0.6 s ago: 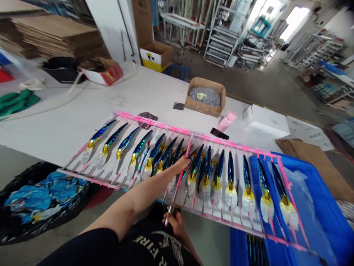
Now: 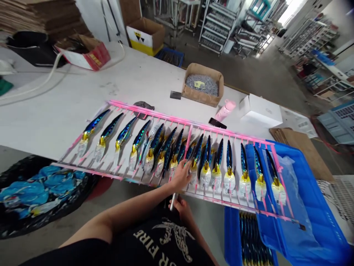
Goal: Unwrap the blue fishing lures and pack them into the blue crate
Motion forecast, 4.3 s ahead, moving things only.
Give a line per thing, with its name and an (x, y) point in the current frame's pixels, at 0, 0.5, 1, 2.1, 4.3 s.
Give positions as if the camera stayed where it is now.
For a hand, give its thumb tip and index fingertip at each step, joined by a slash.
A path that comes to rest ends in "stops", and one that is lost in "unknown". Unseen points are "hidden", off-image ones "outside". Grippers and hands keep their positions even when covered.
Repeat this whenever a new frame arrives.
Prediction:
blue and yellow fishing lure: (274, 174) (273, 173) (276, 168) (263, 204) (255, 188)
blue and yellow fishing lure: (259, 171) (258, 170) (261, 168) (261, 168) (261, 161)
left hand: (188, 174)/(190, 162) (180, 183)/(185, 175) (249, 210)/(255, 205) (258, 201)/(260, 201) (245, 200)/(244, 196)
right hand: (172, 200)/(171, 201) (183, 208)/(182, 205) (271, 175)/(274, 170) (282, 205)/(271, 196) (268, 181)/(262, 172)

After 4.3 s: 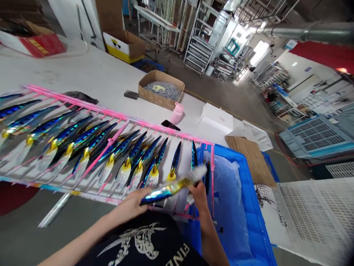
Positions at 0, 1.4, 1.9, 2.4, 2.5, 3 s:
pink metal lure rack: (100, 155) (100, 155) (100, 155) (105, 150) stops
blue and yellow fishing lure: (170, 190) hidden (150, 178) (179, 122) (183, 120) (183, 120)
blue and yellow fishing lure: (194, 163) (145, 216) (151, 186) (178, 126) (182, 124) (183, 124)
right hand: (191, 183)/(190, 174) (170, 214)/(166, 211) (171, 178)/(171, 167) (169, 171)/(173, 163) (168, 171)/(174, 163) (167, 176)/(173, 164)

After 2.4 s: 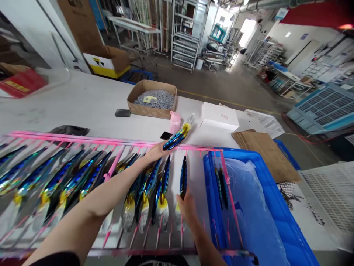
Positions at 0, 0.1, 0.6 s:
left hand: (170, 151)/(171, 142) (173, 145)/(175, 137) (176, 144)/(176, 137)
right hand: (178, 195)/(181, 184) (177, 195)/(182, 183) (177, 206)/(181, 188)

